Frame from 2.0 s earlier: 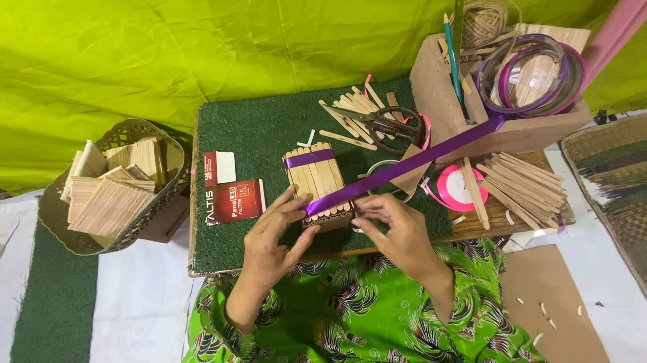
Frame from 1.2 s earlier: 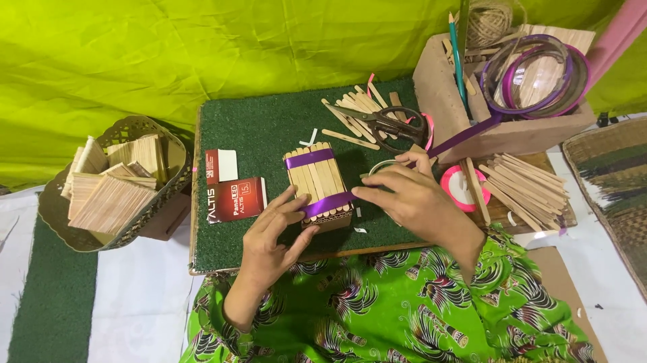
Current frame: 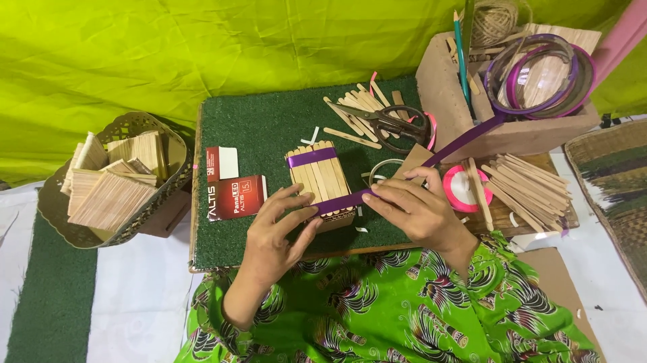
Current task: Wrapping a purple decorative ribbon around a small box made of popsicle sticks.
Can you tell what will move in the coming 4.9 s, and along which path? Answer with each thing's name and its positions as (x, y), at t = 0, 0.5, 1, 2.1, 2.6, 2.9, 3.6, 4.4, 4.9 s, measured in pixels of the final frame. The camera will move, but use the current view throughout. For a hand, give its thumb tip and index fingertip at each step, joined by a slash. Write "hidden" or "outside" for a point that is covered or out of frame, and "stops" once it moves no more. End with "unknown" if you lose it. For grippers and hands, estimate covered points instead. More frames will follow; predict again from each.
purple satin ribbon: (434, 160) (434, 161) (432, 164) (429, 167) (428, 167) (428, 168) (428, 167) (422, 167) (420, 166)
left hand: (320, 217)/(317, 211) (320, 215)/(323, 212) (323, 217)/(323, 210) (317, 223)/(316, 219) (320, 224)/(325, 219) (329, 222)/(331, 215) (345, 217)/(346, 209) (331, 215)/(345, 210) (335, 223)/(326, 204)
right hand: (378, 195)/(364, 197) (379, 196)/(366, 197) (377, 192)/(361, 197) (373, 198)/(363, 200) (371, 198)/(361, 202) (372, 198)/(359, 200) (371, 199)/(357, 200) (356, 212)/(348, 207) (348, 214)/(344, 211)

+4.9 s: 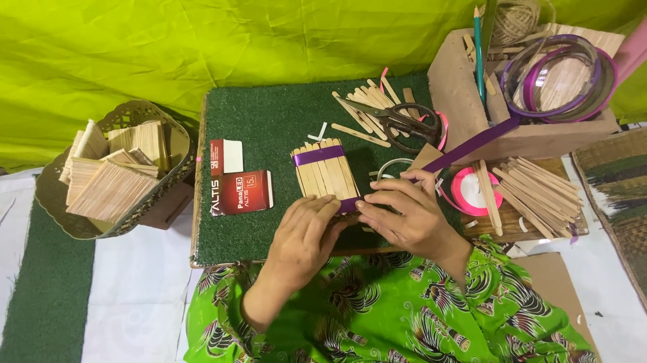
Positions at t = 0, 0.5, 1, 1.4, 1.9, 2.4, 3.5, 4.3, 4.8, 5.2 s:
left hand: (346, 219)/(340, 199) (331, 219)/(331, 209) (329, 219)/(331, 209) (330, 219)/(332, 209) (333, 219)/(333, 208) (329, 224)/(317, 198) (342, 219)/(341, 205) (340, 215)/(341, 203) (338, 215)/(345, 199) (337, 217)/(345, 198)
right hand: (361, 210)/(357, 207) (360, 210)/(358, 208) (356, 215)/(350, 208) (352, 215)/(344, 207) (343, 217)/(336, 200) (354, 212)/(349, 199) (352, 214)/(348, 203) (356, 210)/(347, 197) (355, 213)/(346, 200) (346, 242)/(336, 179)

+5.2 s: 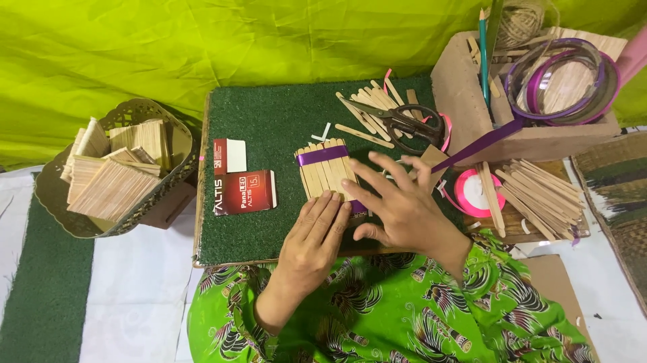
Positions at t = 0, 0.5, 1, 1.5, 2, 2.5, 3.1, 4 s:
left hand: (343, 218)/(351, 199) (346, 218)/(353, 201) (347, 215)/(349, 199) (347, 216)/(348, 205) (330, 223)/(330, 208) (330, 223)/(325, 205) (329, 222)/(325, 210) (334, 220)/(334, 210)
right hand: (352, 243)/(341, 181) (353, 222)/(351, 191) (356, 214)/(351, 208) (357, 212)/(349, 203) (358, 213)/(350, 206) (358, 213)/(351, 207) (357, 213)/(350, 208) (371, 207)/(358, 201)

